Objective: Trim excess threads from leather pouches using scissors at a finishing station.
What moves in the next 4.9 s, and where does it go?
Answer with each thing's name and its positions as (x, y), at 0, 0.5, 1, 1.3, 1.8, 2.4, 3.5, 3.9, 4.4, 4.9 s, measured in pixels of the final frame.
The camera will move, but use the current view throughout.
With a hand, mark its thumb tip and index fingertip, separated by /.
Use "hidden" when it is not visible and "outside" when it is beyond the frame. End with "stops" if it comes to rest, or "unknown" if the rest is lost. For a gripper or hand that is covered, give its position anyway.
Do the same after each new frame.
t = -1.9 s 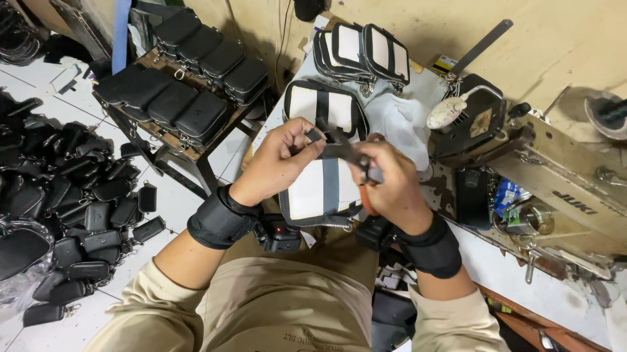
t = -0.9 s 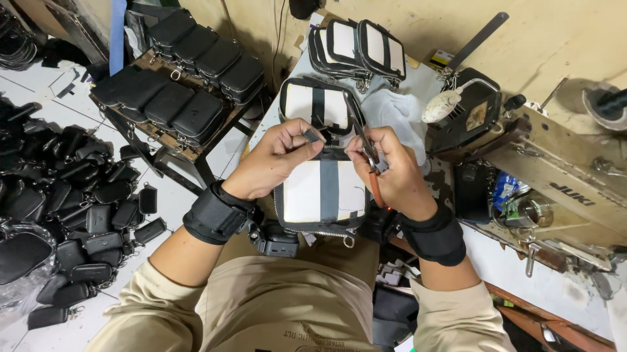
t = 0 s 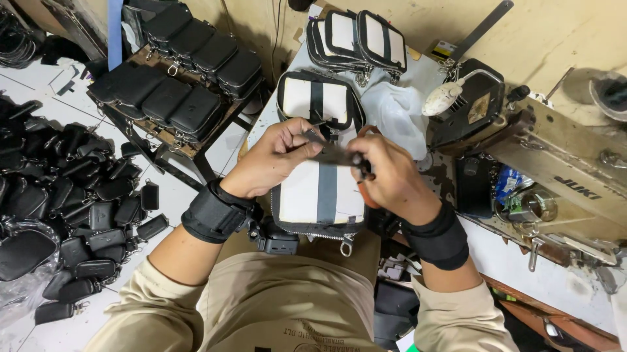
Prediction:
orange-handled scissors: (353, 159) (348, 158) (349, 155) (384, 161) (378, 174) (389, 164) (433, 144) (435, 149) (432, 146) (423, 138)
black zip pouch with striped white panel: (319, 194) (320, 192) (318, 188) (312, 176) (317, 175) (325, 173) (338, 129) stops
left hand: (321, 146)/(323, 140) (323, 147)/(322, 141) (325, 145)/(324, 140) (305, 130)/(305, 126) (308, 130)/(310, 125) (314, 132)/(318, 125) (305, 143)/(309, 156) (301, 140)/(296, 150) (296, 137)/(295, 147) (300, 141)/(296, 147)
right hand: (348, 163)/(347, 146) (350, 161)/(345, 147) (347, 159)/(349, 145) (368, 174)/(387, 154) (367, 190)/(384, 172) (364, 174)/(380, 157) (383, 145)/(410, 138) (386, 146)/(414, 143) (387, 144)/(411, 140) (383, 143)/(401, 134)

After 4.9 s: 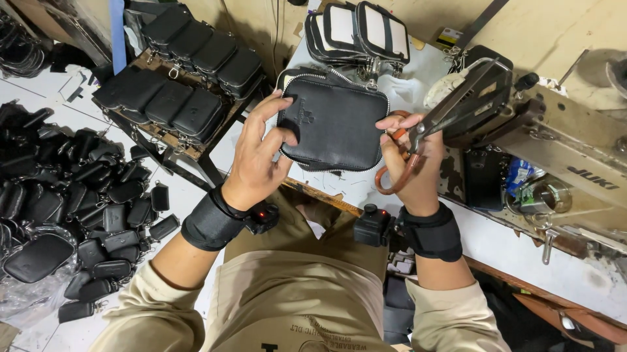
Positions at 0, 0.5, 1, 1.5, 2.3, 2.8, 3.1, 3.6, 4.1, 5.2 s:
orange-handled scissors: (424, 128) (417, 119) (410, 104) (395, 111) (332, 148) (330, 152) (326, 127) (327, 122) (353, 133) (364, 168)
black zip pouch with striped white panel: (334, 124) (336, 124) (330, 116) (319, 93) (320, 97) (322, 98) (320, 95) (324, 85) (325, 103) (325, 103)
left hand: (295, 137)/(290, 144) (300, 138)/(294, 140) (289, 126)/(288, 124) (298, 79)/(288, 71) (291, 85)/(282, 68) (287, 87)/(282, 63) (287, 86)/(284, 63) (285, 81)/(283, 60) (290, 38)/(293, 18) (365, 43)/(357, 17)
right hand: (382, 135)/(401, 125) (382, 126)/(398, 117) (392, 104)/(393, 100) (372, 114)/(388, 99) (344, 160)/(342, 144) (334, 178)/(341, 148) (330, 148)/(335, 123) (337, 117)/(336, 118) (347, 156)/(358, 133) (384, 176)/(368, 167)

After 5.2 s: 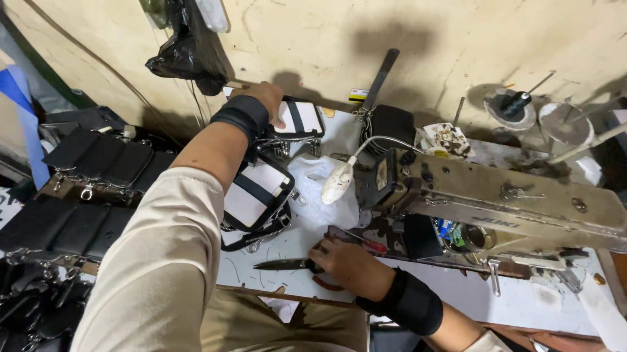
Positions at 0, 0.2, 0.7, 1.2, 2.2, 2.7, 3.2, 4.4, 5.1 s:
orange-handled scissors: (308, 264) (309, 266) (306, 290) outside stops
black zip pouch with striped white panel: (297, 117) (297, 118) (280, 110) (218, 273) (135, 303) (143, 291) (171, 278) (177, 290) (175, 291)
left hand: (284, 129)/(271, 105) (282, 127)/(270, 99) (269, 88)/(260, 95) (179, 228)/(182, 216) (175, 311)/(183, 295) (192, 303)/(199, 293) (203, 291)/(210, 287) (215, 286)/(224, 292) (216, 284)/(224, 286)
right hand: (332, 263)/(313, 258) (347, 269)/(323, 262) (320, 298)/(318, 283) (305, 284)/(326, 231) (222, 323)/(226, 317) (223, 312)/(212, 320) (238, 307)/(253, 302) (225, 315)/(214, 317) (228, 311)/(215, 313)

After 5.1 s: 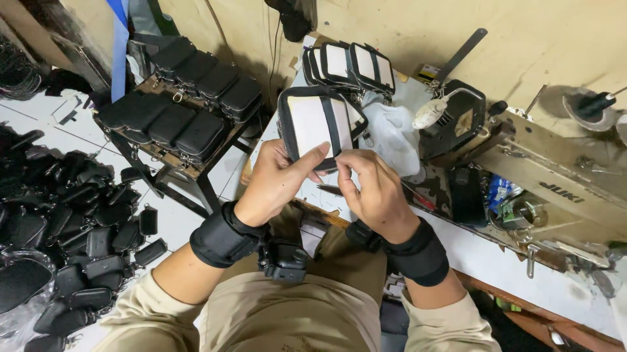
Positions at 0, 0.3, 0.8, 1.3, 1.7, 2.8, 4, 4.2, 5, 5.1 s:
right hand: (339, 163)/(337, 154) (336, 163)/(336, 150) (334, 167)/(347, 143) (348, 163)/(347, 150) (338, 167)/(346, 145) (350, 164)/(352, 156) (355, 162)/(355, 154) (339, 170)/(348, 151) (340, 168)/(341, 157) (345, 166)/(346, 158)

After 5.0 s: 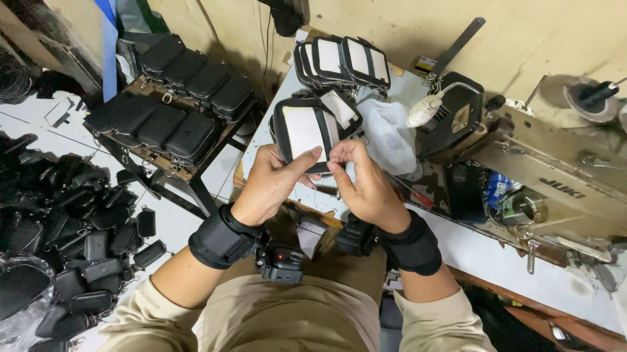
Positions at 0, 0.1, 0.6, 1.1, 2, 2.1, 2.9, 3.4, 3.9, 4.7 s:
black zip pouch with striped white panel: (307, 134) (306, 134) (307, 134) (307, 133) (306, 132) (306, 133) (308, 135) (310, 137) (303, 134) (288, 104)
left hand: (323, 150)/(323, 160) (323, 150)/(322, 160) (321, 152)/(322, 162) (322, 151)/(323, 161) (320, 149)/(318, 160) (321, 151)/(321, 162) (322, 154)/(321, 164) (320, 153)/(320, 163) (312, 148)/(311, 160) (294, 105)/(295, 113)
right hand: (334, 166)/(334, 155) (338, 164)/(339, 156) (333, 167)/(333, 154) (332, 167)/(335, 151) (330, 172)/(340, 147) (329, 169)/(333, 147) (333, 170)/(333, 154) (336, 173)/(337, 153) (340, 164)/(340, 149) (323, 150)/(335, 127)

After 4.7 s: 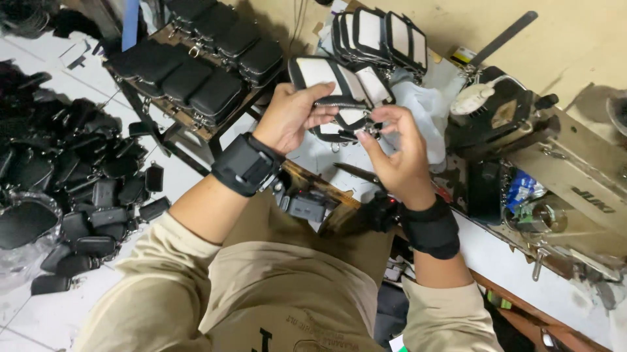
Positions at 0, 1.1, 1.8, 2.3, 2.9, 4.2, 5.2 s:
orange-handled scissors: (364, 175) (364, 175) (379, 185) (382, 188) (397, 181) (381, 160) (385, 195)
black zip pouch with striped white panel: (328, 82) (303, 52) (300, 50) (302, 48) (317, 46) (330, 67) (336, 81)
left hand: (335, 83)/(334, 93) (314, 50)/(302, 57) (310, 46)/(300, 53) (311, 45)/(299, 52) (318, 68)/(320, 67) (336, 89)/(337, 94) (325, 105)/(332, 98)
right hand: (360, 133)/(377, 112) (360, 179)/(378, 144) (398, 210)/(390, 184) (414, 210)/(398, 190) (398, 202)/(400, 169) (373, 182)/(383, 150) (392, 212)/(386, 188)

